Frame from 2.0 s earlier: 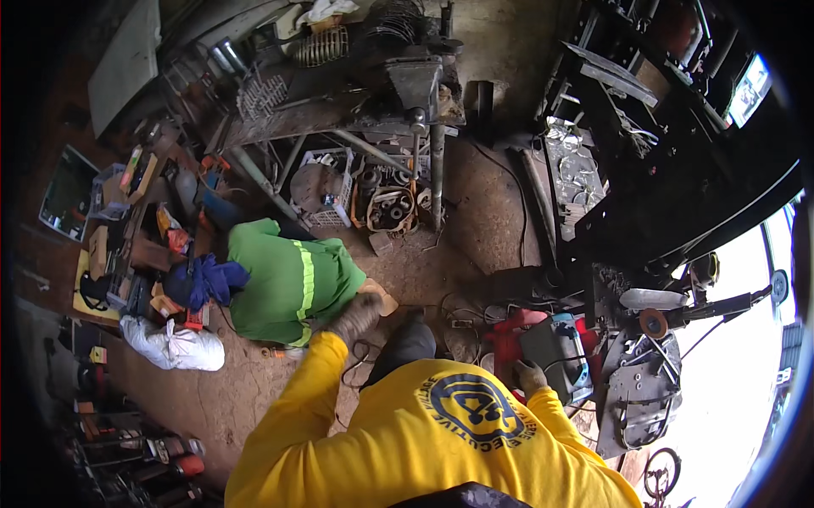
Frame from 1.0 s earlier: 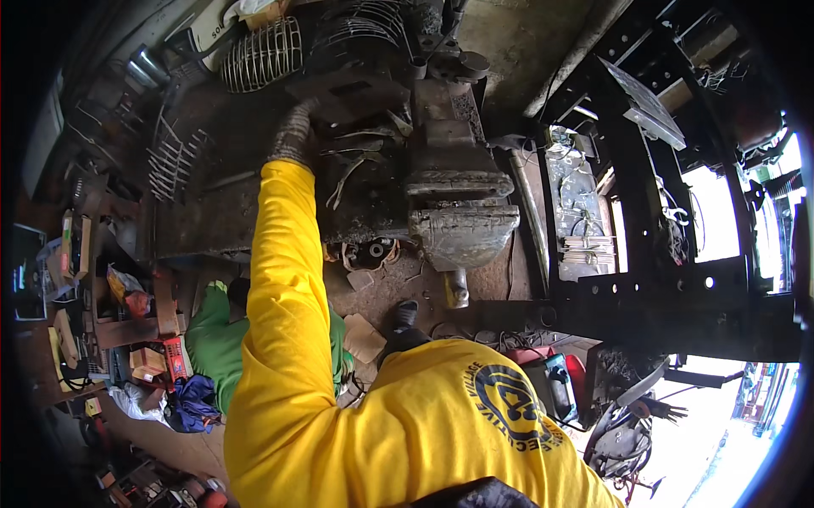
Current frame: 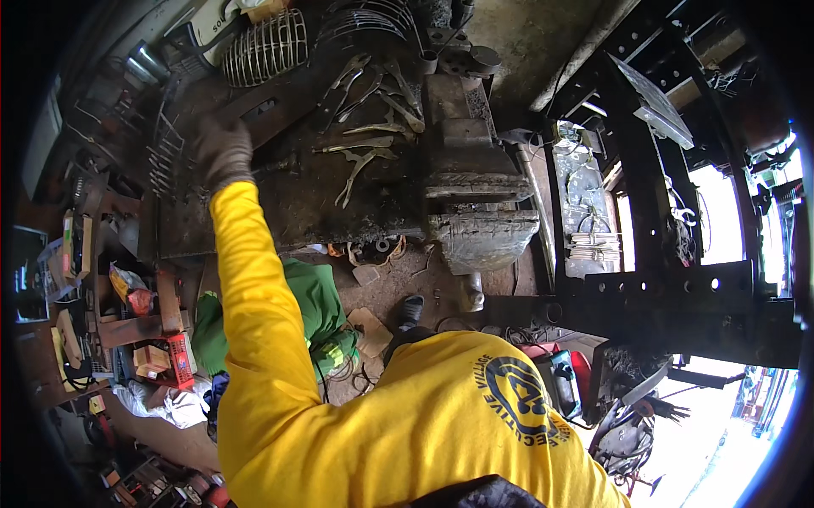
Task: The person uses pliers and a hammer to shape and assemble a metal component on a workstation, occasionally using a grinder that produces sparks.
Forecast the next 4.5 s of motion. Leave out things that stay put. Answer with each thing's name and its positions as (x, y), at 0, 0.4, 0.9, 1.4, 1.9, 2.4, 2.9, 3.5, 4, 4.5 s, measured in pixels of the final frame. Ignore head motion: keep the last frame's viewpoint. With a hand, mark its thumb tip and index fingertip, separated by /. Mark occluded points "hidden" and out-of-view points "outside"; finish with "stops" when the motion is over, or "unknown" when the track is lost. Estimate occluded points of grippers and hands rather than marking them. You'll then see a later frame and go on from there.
bunch of yellowish locking pliers: (365, 149) (365, 149) (365, 149) (365, 149) (382, 132) (384, 35) (706, 270) (656, 273) (655, 282) (638, 301)
left hand: (237, 119)/(210, 112) (353, 145)/(364, 123) (351, 148)/(363, 127) (351, 150)/(364, 129) (362, 131)/(355, 118) (307, 41)/(296, 36) (609, 238)/(631, 187) (586, 285)/(627, 242) (357, 76)/(348, 62) (327, 108)/(316, 101)
right hand: (517, 373)/(515, 374) (514, 370)/(512, 371) (509, 370)/(506, 370) (509, 371)/(507, 371) (510, 368)/(508, 367) (566, 305)/(563, 295) (640, 254)/(594, 204) (665, 287)/(639, 241) (664, 312)/(660, 269) (656, 323)/(652, 291)

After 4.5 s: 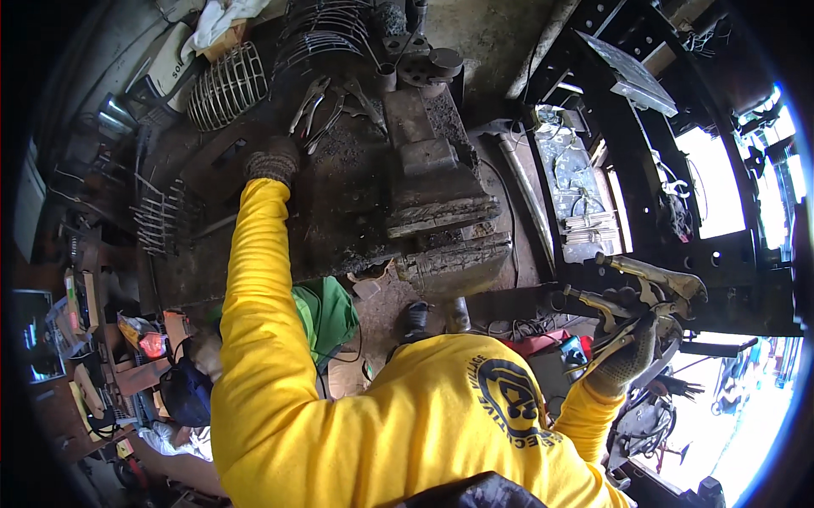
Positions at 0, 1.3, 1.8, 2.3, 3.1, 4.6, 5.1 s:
bunch of yellowish locking pliers: (635, 297) (619, 311) (606, 334) (557, 400) (468, 507) (574, 503) (599, 482)
silver locking pliers: (312, 108) (334, 87) (388, 108) (648, 291) outside (677, 478) (670, 451)
dark steel locking pliers: (354, 105) (357, 102) (381, 91) (690, 57) (590, 498) (683, 456) (668, 433)
left hand: (301, 138)/(290, 132) (348, 93)/(339, 88) (253, 113)/(246, 104) (489, 200)/(492, 164) (560, 499)/(561, 491) (654, 453)/(657, 445) (651, 451)/(651, 449)
right hand: (653, 321)/(648, 287) (626, 326)/(621, 301) (602, 343)/(601, 328) (549, 412)/(555, 402) (471, 507)/(465, 505) (571, 507)/(569, 506) (608, 485)/(604, 484)

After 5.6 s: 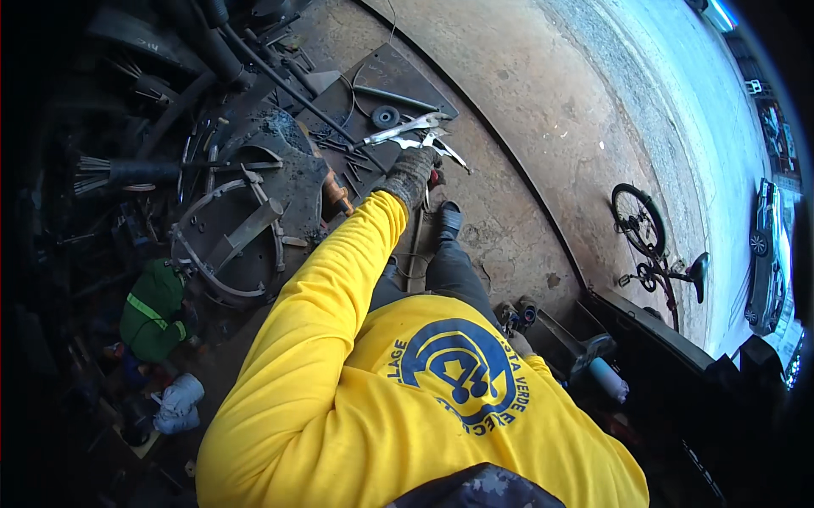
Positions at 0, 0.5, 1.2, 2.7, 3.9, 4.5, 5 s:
bunch of yellowish locking pliers: (509, 319) (548, 259) (411, 98) (411, 92) (416, 99) stops
silver locking pliers: (430, 144) (387, 121) (380, 131) (380, 119) (445, 139) (431, 183) (380, 173)
dark steel locking pliers: (404, 128) (363, 118) (358, 123) (355, 116) (374, 137) stops
left hand: (436, 156)/(434, 164) (392, 128)/(393, 134) (390, 143)/(366, 142) (384, 134)/(379, 135) (422, 182)/(419, 153) (416, 225)/(411, 201) (386, 248)/(367, 219)
right hand: (498, 336)/(497, 336) (548, 269)/(550, 270) (410, 113)/(418, 121) (433, 98)/(438, 99) (452, 112)/(469, 104) (434, 103)/(452, 92) (420, 193)/(403, 188)

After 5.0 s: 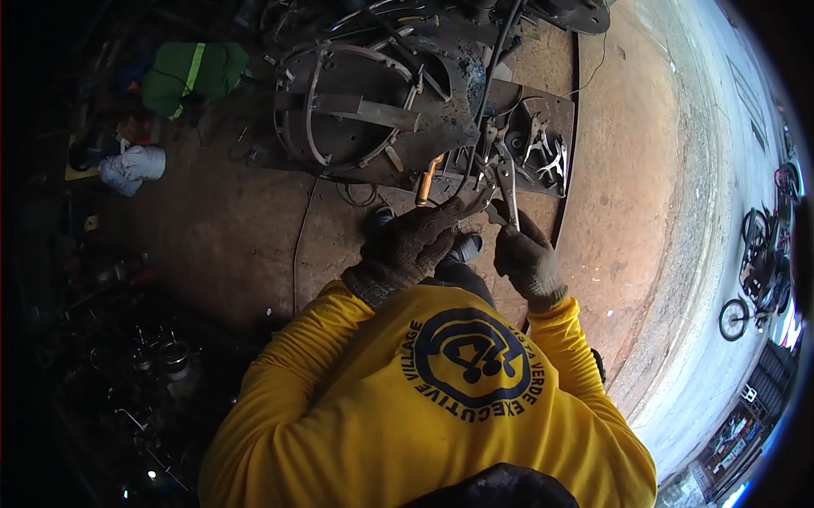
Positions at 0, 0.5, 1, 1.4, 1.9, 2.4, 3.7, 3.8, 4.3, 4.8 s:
silver locking pliers: (501, 185) (385, 184) (373, 190) (383, 186) (372, 179) (379, 190) (362, 187) (368, 184) (375, 196) (369, 195)
left hand: (453, 237)/(464, 205) (399, 219)/(410, 225) (372, 214)/(387, 207) (395, 183)/(408, 206) (390, 175)/(397, 195) (397, 171)/(415, 191) (375, 186)/(400, 190) (380, 179)/(402, 186) (375, 219)/(396, 178) (376, 210)/(397, 192)
right hand: (510, 226)/(496, 208) (378, 233)/(383, 219) (363, 241)/(399, 219) (381, 221)/(398, 208) (360, 213)/(386, 199) (361, 217)/(393, 188) (357, 237)/(357, 197) (360, 245)/(363, 207) (379, 259)/(399, 245) (377, 260)/(423, 225)

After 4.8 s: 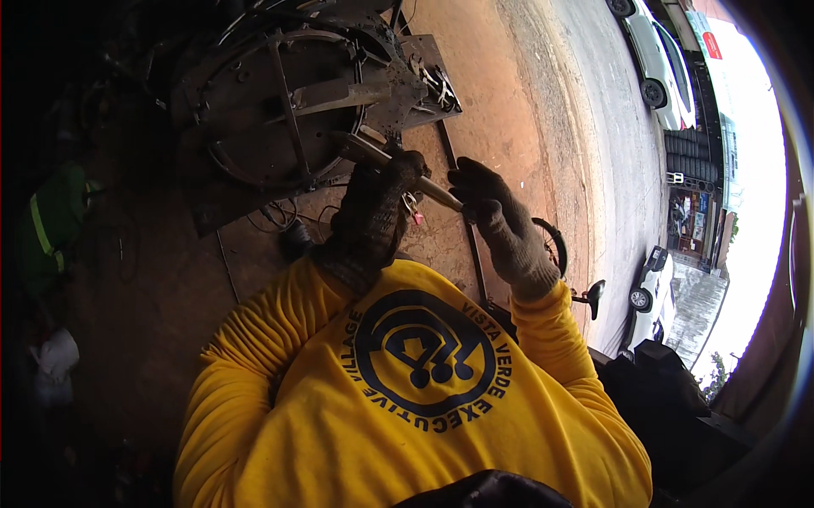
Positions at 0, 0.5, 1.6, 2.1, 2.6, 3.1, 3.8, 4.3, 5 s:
silver locking pliers: (399, 169) (395, 167) (396, 154) (365, 143) (363, 142) (363, 144) (385, 144) (395, 157) (409, 168)
left hand: (414, 179)/(410, 157) (407, 161)/(418, 161) (386, 125)/(421, 132) (384, 119)/(438, 122) (391, 127)/(419, 131) (412, 138)/(435, 135) (432, 155)/(443, 143) (395, 145)/(414, 139) (417, 174)/(415, 156)
right hand: (483, 204)/(464, 168) (447, 180)/(411, 184) (415, 136)/(405, 163) (411, 126)/(404, 157) (399, 140)/(408, 165) (399, 138)/(406, 156) (416, 148)/(406, 124) (435, 174)/(412, 153) (487, 177)/(469, 212)

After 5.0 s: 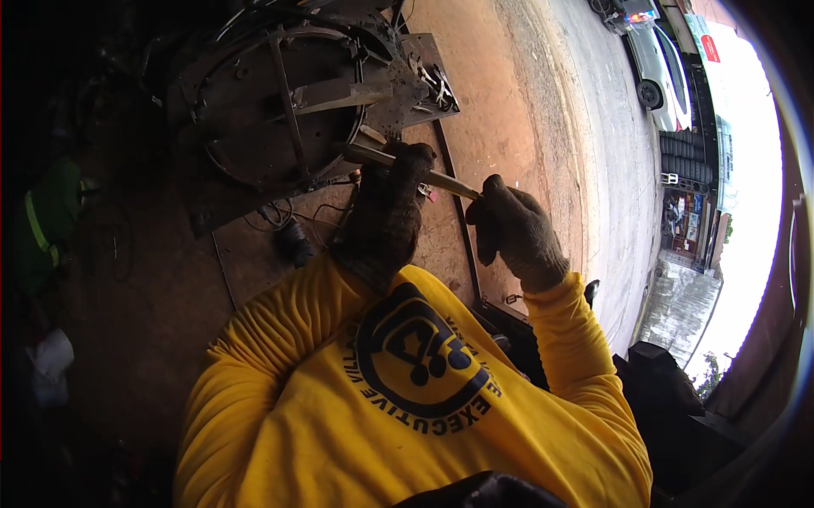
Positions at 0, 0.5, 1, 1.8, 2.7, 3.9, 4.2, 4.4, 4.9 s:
silver locking pliers: (412, 170) (413, 169) (408, 163) (391, 151) (385, 155) (383, 157) (388, 155) (394, 160) (383, 151)
left hand: (419, 176)/(418, 158) (407, 166)/(413, 155) (409, 146)/(426, 154) (385, 122)/(421, 135) (354, 189)/(334, 166) (345, 150)/(297, 144) (351, 144)/(294, 145) (348, 141)/(292, 145) (342, 139)/(293, 149)
right hand: (491, 181)/(471, 215) (485, 194)/(467, 220) (449, 174)/(416, 174) (417, 142)/(405, 163) (406, 158)/(408, 177) (407, 163)/(405, 178) (425, 163)/(415, 172) (426, 184)/(411, 184) (425, 177)/(397, 172)

